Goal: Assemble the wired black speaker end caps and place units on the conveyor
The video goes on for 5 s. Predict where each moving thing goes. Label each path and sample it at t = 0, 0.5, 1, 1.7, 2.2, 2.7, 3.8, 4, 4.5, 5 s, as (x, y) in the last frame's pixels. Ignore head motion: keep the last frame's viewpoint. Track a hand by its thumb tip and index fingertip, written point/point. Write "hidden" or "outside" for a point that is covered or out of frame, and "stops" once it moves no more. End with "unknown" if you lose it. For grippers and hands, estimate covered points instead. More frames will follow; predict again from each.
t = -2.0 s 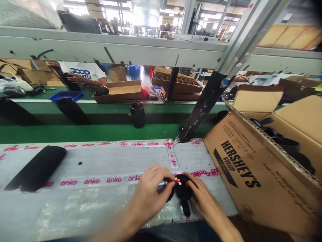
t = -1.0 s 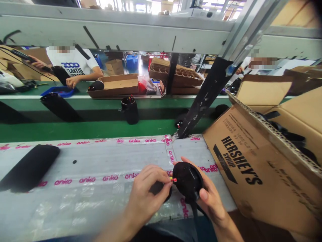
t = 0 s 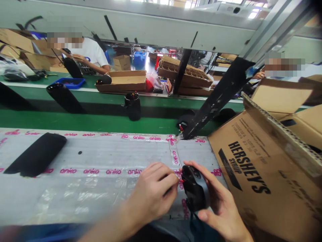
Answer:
black cylindrical speaker body with wires: (166, 190) (166, 189) (167, 187) (157, 186) (160, 186) (159, 186) (159, 186) (159, 187) stops
black round end cap with strap: (195, 188) (188, 183) (187, 187) (162, 184) (163, 184) (162, 184) (160, 184) (161, 186) (161, 186) (164, 187)
left hand: (176, 180)/(181, 185) (172, 180)/(175, 183) (173, 180)/(177, 183) (150, 173)/(158, 167) (152, 176)/(161, 169) (157, 214)/(158, 164) (148, 182)/(157, 167) (151, 175)/(160, 167) (151, 176)/(161, 168) (151, 177)/(163, 168)
right hand: (199, 215)/(192, 165) (193, 210)/(187, 164) (191, 214)/(188, 167) (153, 209)/(170, 166) (175, 184)/(174, 166) (174, 185)/(171, 172) (174, 189)/(172, 175) (171, 203)/(174, 178) (169, 207)/(174, 179) (175, 190)/(174, 177)

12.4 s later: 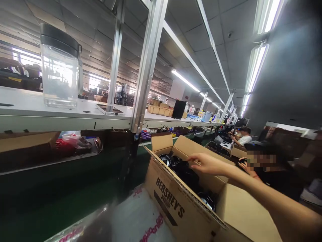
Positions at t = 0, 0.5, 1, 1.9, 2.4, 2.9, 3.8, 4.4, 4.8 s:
black round end cap with strap: hidden hidden (137, 231) outside (123, 231) (115, 233) outside outside outside

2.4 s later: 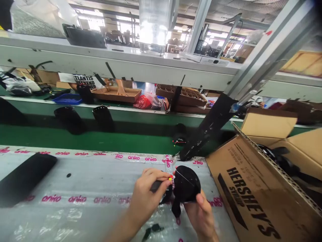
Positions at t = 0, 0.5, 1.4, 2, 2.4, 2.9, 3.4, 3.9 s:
black cylindrical speaker body with wires: (164, 190) (156, 186) (146, 184) (151, 180) (157, 155) (152, 175) (149, 181) (149, 179)
black round end cap with strap: (187, 184) (175, 180) (155, 180) (152, 172) (158, 153) (154, 169) (148, 176) (149, 174)
left hand: (167, 179)/(170, 179) (167, 179)/(170, 181) (149, 175)/(158, 172) (149, 192)/(158, 178) (151, 181)/(160, 170) (155, 218)/(158, 170) (151, 180)/(164, 173) (153, 177)/(165, 174)
right hand: (196, 190)/(182, 175) (193, 197)/(184, 168) (166, 204)/(168, 167) (173, 197)/(171, 180) (174, 184)/(170, 178) (172, 185)/(171, 181) (178, 195)/(172, 185) (166, 210)/(172, 182)

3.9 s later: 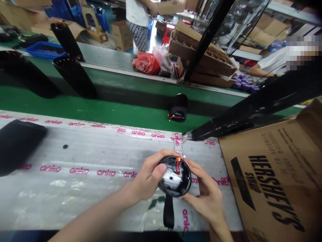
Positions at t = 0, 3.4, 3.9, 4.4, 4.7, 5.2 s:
black cylindrical speaker body with wires: (170, 177) hidden (111, 78) stops
black round end cap with strap: (174, 176) hidden (107, 57) stops
black cylindrical speaker body with wires: (178, 108) hidden hidden (173, 191) (159, 200) (162, 196)
black round end cap with strap: hidden hidden outside (242, 197) (189, 186) (188, 185)

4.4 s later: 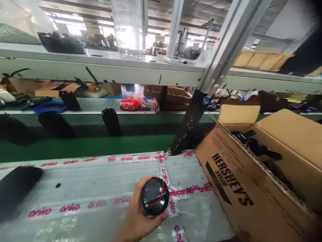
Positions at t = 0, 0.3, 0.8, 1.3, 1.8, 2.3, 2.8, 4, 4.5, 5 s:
black cylindrical speaker body with wires: (154, 197) (142, 201) (145, 199) (145, 196) (148, 195) (150, 201) (148, 195) (147, 205) (148, 200) (146, 196)
black round end cap with strap: (215, 194) (178, 201) (176, 198) (179, 195) (175, 203) (174, 208) (180, 200) (173, 197) (175, 198) (172, 202)
left hand: (165, 214)/(152, 178) (146, 232)/(139, 177) (153, 233)/(139, 178) (148, 214)/(141, 194) (156, 204)/(151, 201) (157, 192)/(156, 195) (156, 189)/(155, 190) (153, 194)/(160, 200) (156, 196)/(162, 196) (155, 199)/(158, 199)
right hand: (184, 200)/(183, 197) (180, 210)/(175, 195) (178, 206)/(170, 183) (176, 204)/(174, 181) (188, 196)/(167, 192) (186, 208)/(171, 191) (190, 204)/(175, 180) (185, 193)/(166, 177) (187, 202)/(169, 176) (167, 223)/(166, 179)

